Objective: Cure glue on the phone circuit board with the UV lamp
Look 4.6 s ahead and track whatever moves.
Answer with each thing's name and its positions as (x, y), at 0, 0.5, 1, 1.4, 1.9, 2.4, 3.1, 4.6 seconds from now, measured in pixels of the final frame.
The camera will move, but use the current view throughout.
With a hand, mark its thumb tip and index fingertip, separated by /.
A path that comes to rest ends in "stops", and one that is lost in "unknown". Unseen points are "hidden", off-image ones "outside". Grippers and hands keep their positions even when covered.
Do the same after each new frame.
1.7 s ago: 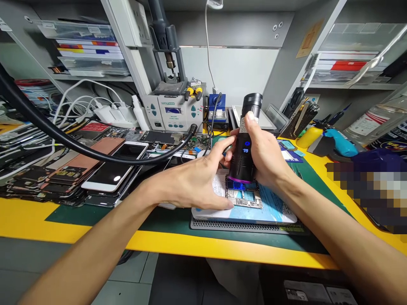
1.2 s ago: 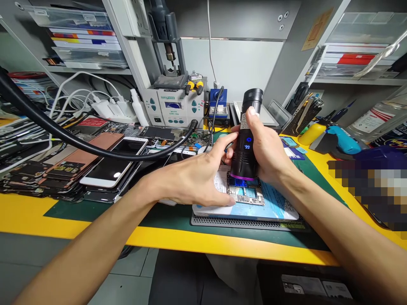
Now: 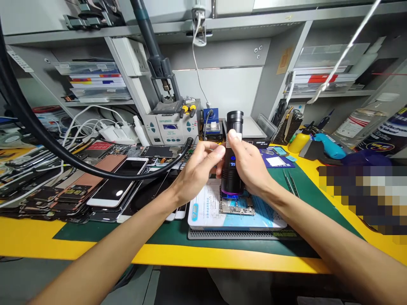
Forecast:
left hand: (223, 145)/(222, 149) (228, 127)/(224, 151) (240, 155)/(237, 142) (237, 155)/(234, 150) (237, 156)/(235, 148) (231, 164)/(232, 150) (235, 166)/(232, 149) (236, 169)/(234, 147)
right hand: (225, 125)/(226, 152) (226, 124)/(218, 150) (218, 132)/(219, 152) (215, 138)/(219, 154) stops

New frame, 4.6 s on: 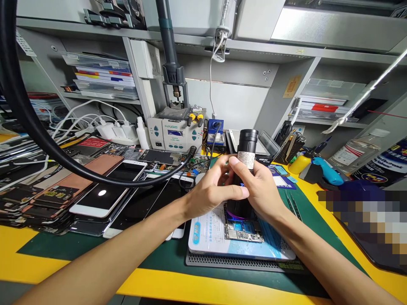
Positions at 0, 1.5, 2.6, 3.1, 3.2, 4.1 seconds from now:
left hand: (250, 192)/(246, 166) (246, 194)/(248, 161) (234, 183)/(243, 162) stops
right hand: (228, 156)/(229, 171) (222, 166)/(224, 170) stops

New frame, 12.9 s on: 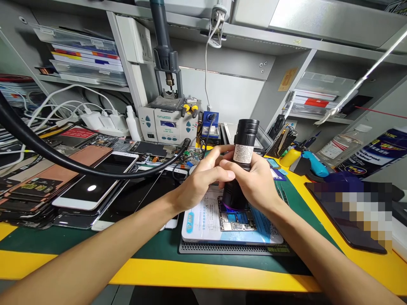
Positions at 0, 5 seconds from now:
left hand: (234, 172)/(243, 151) (217, 167)/(219, 173)

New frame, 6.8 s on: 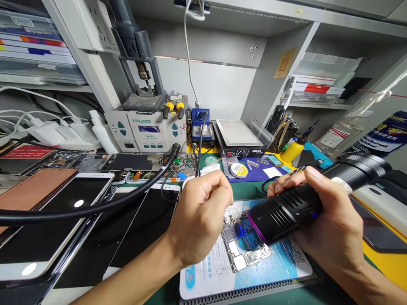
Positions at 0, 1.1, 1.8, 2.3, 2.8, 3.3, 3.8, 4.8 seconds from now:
black UV flashlight with purple rim: (315, 199) (288, 197) (289, 191) (308, 191) hidden hidden hidden hidden
left hand: (227, 193)/(225, 209) (259, 231)/(257, 215) (259, 230)/(255, 214) (284, 245)/(259, 198) unknown
right hand: (300, 166)/(296, 185) (298, 190)/(279, 174) (301, 184)/(278, 181) unknown

